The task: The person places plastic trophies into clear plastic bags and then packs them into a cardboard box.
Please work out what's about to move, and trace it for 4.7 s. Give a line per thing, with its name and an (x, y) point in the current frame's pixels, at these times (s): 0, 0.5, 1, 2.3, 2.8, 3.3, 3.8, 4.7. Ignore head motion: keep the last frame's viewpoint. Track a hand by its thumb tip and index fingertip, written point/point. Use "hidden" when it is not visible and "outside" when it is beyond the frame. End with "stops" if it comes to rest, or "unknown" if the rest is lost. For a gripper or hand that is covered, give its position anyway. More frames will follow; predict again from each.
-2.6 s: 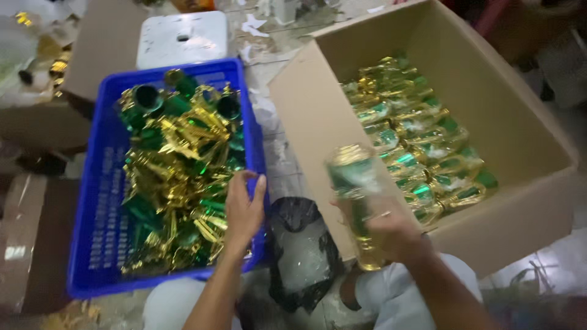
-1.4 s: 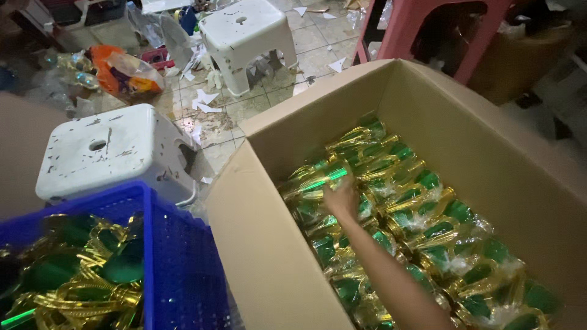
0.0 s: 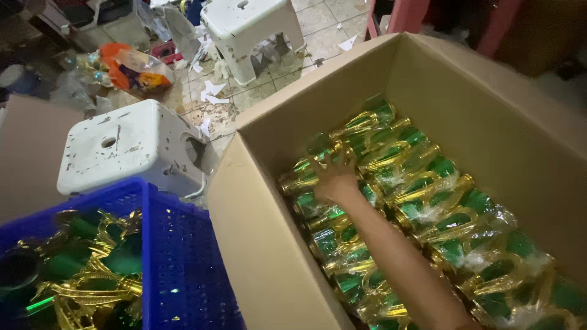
right hand: (317, 192)/(311, 165) (316, 219)/(302, 187) (323, 226)/(330, 210) outside outside outside outside outside

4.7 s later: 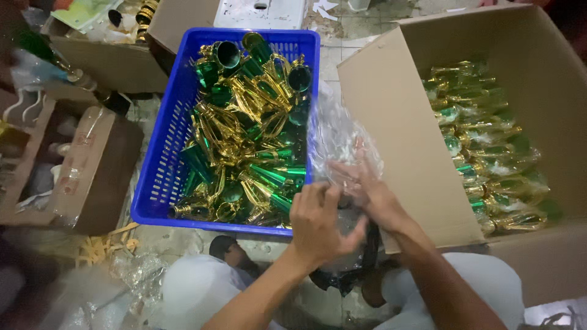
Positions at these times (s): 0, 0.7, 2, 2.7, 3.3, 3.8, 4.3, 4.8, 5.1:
clear plastic bag: (341, 147) (348, 164) (320, 156) (312, 163) (183, 136) (70, 137) (80, 140) (133, 150) (134, 150)
gold openwork trophy frame: hidden hidden hidden hidden hidden (228, 125) (230, 127) (186, 150) (159, 154)
left hand: (366, 225)/(343, 197) (361, 213)/(373, 202) (253, 153)/(264, 158) (331, 210)/(303, 191) (142, 164)/(129, 161) (84, 185)/(79, 178) (104, 163)/(92, 151) (173, 153)/(176, 158) (138, 159)/(153, 174)
right hand: (363, 167)/(355, 146) (348, 198)/(347, 180) (330, 203)/(394, 123) (317, 187)/(332, 205) (289, 133)/(283, 142) (235, 144)/(242, 125) (227, 147)/(246, 121) (207, 161)/(167, 129) (169, 169)/(133, 125)

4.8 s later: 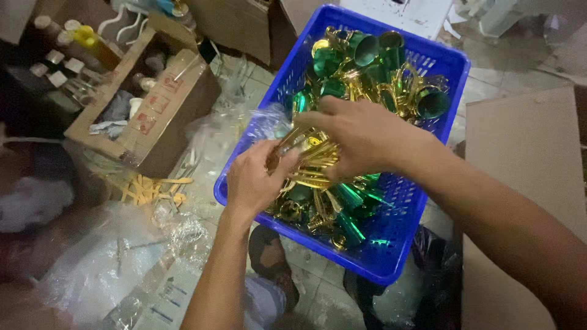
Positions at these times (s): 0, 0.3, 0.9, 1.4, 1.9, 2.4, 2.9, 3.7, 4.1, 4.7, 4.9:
clear plastic bag: (252, 133) (251, 132) (185, 122) (195, 115) (232, 115) (261, 158) (251, 160) (254, 166) (256, 169) (373, 167) (401, 175)
gold openwork trophy frame: (310, 156) (283, 151) (235, 132) (251, 131) (284, 140) (291, 141) (259, 125) (238, 127) (262, 131) (437, 201) (461, 216)
green trophy cone: hidden hidden hidden (364, 64) (316, 109) (307, 111) (283, 84) (257, 95) (290, 98) (494, 187) (515, 203)
gold trophy lid: hidden hidden hidden hidden hidden hidden hidden hidden hidden (541, 165) (565, 188)
left hand: (298, 155)/(285, 152) (254, 144)/(258, 162) (198, 137)/(209, 156) (213, 136)/(223, 150) (242, 143)/(256, 160) (244, 147)/(257, 169) (215, 145)/(233, 150) (197, 146)/(213, 174) (229, 143)/(242, 159) (390, 193)/(384, 209) (408, 201)/(404, 216)
right hand: (330, 177)/(296, 124) (292, 174)/(272, 112) (282, 161)/(290, 154) (392, 84)/(378, 84) (323, 114)/(325, 70) (320, 117)/(310, 68) (336, 52)/(320, 42) (276, 136)/(278, 138) (322, 129)/(320, 124) (539, 189)/(562, 155) (583, 228)/(585, 181)

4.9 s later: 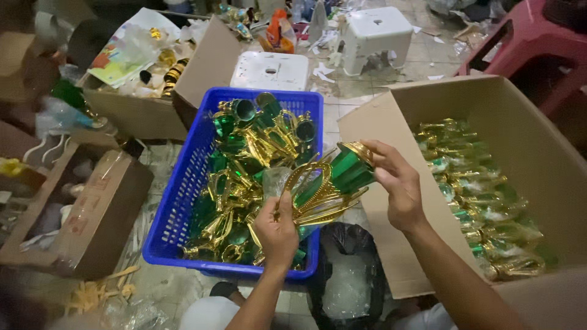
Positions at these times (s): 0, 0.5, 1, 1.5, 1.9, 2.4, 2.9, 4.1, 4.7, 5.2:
clear plastic bag: (277, 183) (307, 179) (316, 182) (315, 188) (304, 183) (309, 177) (314, 184) (327, 189) (321, 198) (371, 171)
gold openwork trophy frame: (316, 194) (344, 187) (356, 187) (352, 191) (344, 185) (362, 172) (338, 184) (313, 192) (316, 199) (340, 179)
green trophy cone: (345, 172) (371, 168) (378, 166) (376, 165) (370, 162) (403, 156) (356, 187) (350, 179) (364, 166) (376, 155)
gold trophy lid: (358, 151) (388, 152) (397, 148) (393, 150) (386, 150) (429, 146) (372, 186) (368, 180) (383, 164) (395, 151)
left hand: (287, 200)/(294, 213) (315, 192)/(323, 206) (321, 191)/(330, 206) (322, 198)/(330, 215) (321, 197)/(324, 213) (313, 187)/(319, 200) (319, 192)/(313, 186) (370, 234)/(366, 238) (352, 210)/(343, 202) (294, 191)/(293, 202)
right hand: (375, 171)/(368, 144) (381, 171)/(387, 140) (410, 160)/(402, 139) (379, 173)/(391, 141) (360, 172)/(382, 140) (371, 177)/(434, 139) (338, 202)/(395, 175) (338, 191)/(369, 183) (332, 209)/(341, 201) (355, 183)/(383, 154)

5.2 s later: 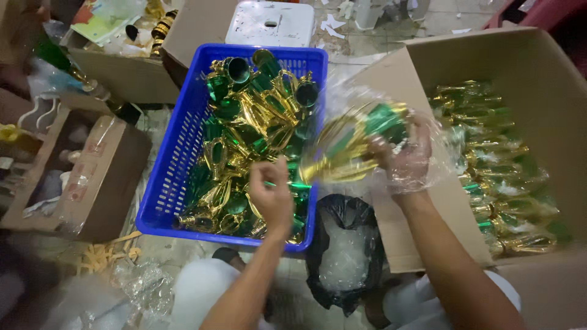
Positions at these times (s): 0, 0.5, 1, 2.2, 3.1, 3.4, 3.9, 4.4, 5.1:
clear plastic bag: (376, 142) (364, 169) (347, 165) (377, 186) (394, 200) (361, 219) (343, 211) (350, 200) (369, 204)
gold openwork trophy frame: (341, 151) (342, 170) hidden (385, 200) (402, 219) (353, 235) (332, 230) (346, 218) (370, 223)
green trophy cone: (383, 125) hidden hidden (387, 171) (395, 191) (364, 202) (344, 200) (349, 187) (370, 194)
gold trophy lid: (405, 119) (342, 151) (335, 157) (387, 154) (391, 170) (368, 184) (350, 177) (350, 168) (370, 175)
left hand: (289, 164)/(289, 176) (383, 195)/(352, 160) (372, 169)/(372, 169) (321, 176)/(324, 171) (355, 216)/(360, 211) (333, 192)/(326, 199) (313, 184)/(306, 194) (322, 198)/(308, 200) (329, 210)/(313, 212)
right hand: (358, 155)/(391, 123) (351, 175)/(361, 153) (347, 181)/(361, 187) (431, 169)/(429, 169) (449, 174)/(448, 175) (432, 213)/(424, 201) (407, 225)/(410, 223) (405, 197)/(418, 203) (414, 204)/(432, 205)

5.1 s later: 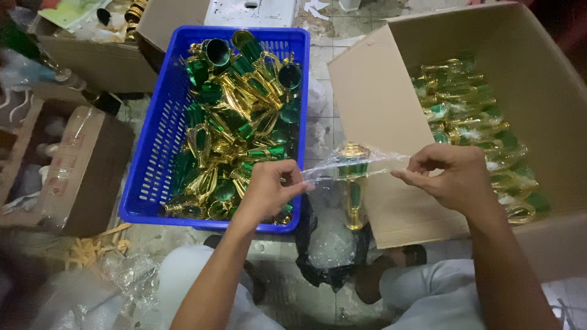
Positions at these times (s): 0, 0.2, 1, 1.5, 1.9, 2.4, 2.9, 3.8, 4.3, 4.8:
clear plastic bag: (352, 181) (350, 181) (337, 190) (351, 227) (350, 236) (335, 227) (334, 230) (335, 227) (323, 223) (315, 219)
gold openwork trophy frame: (354, 200) (349, 200) (328, 206) (349, 242) (349, 248) (333, 236) (325, 240) (323, 249) (322, 255) (310, 253)
green trophy cone: (353, 171) (350, 170) (339, 181) (356, 211) (352, 217) (338, 214) hidden hidden hidden hidden
gold trophy lid: (352, 152) (350, 151) (344, 162) (345, 167) (345, 171) (345, 176) (348, 177) (335, 173) (322, 182) (319, 183)
left hand: (314, 189)/(298, 192) (314, 185)/(303, 183) (306, 167)/(299, 175) (324, 180)/(316, 184) (322, 165)/(317, 176) (352, 192)/(345, 185) (346, 184)/(349, 182) (321, 179)/(326, 172) (359, 210)/(354, 211) (352, 204)/(344, 207)
right hand: (396, 178)/(413, 179) (397, 176)/(417, 177) (390, 204)/(391, 194) (377, 182)/(377, 207) (357, 179)/(362, 195) (351, 187)/(344, 198) (346, 199)/(357, 184) (336, 199)/(321, 183) (328, 218)/(328, 214) (326, 212)/(323, 209)

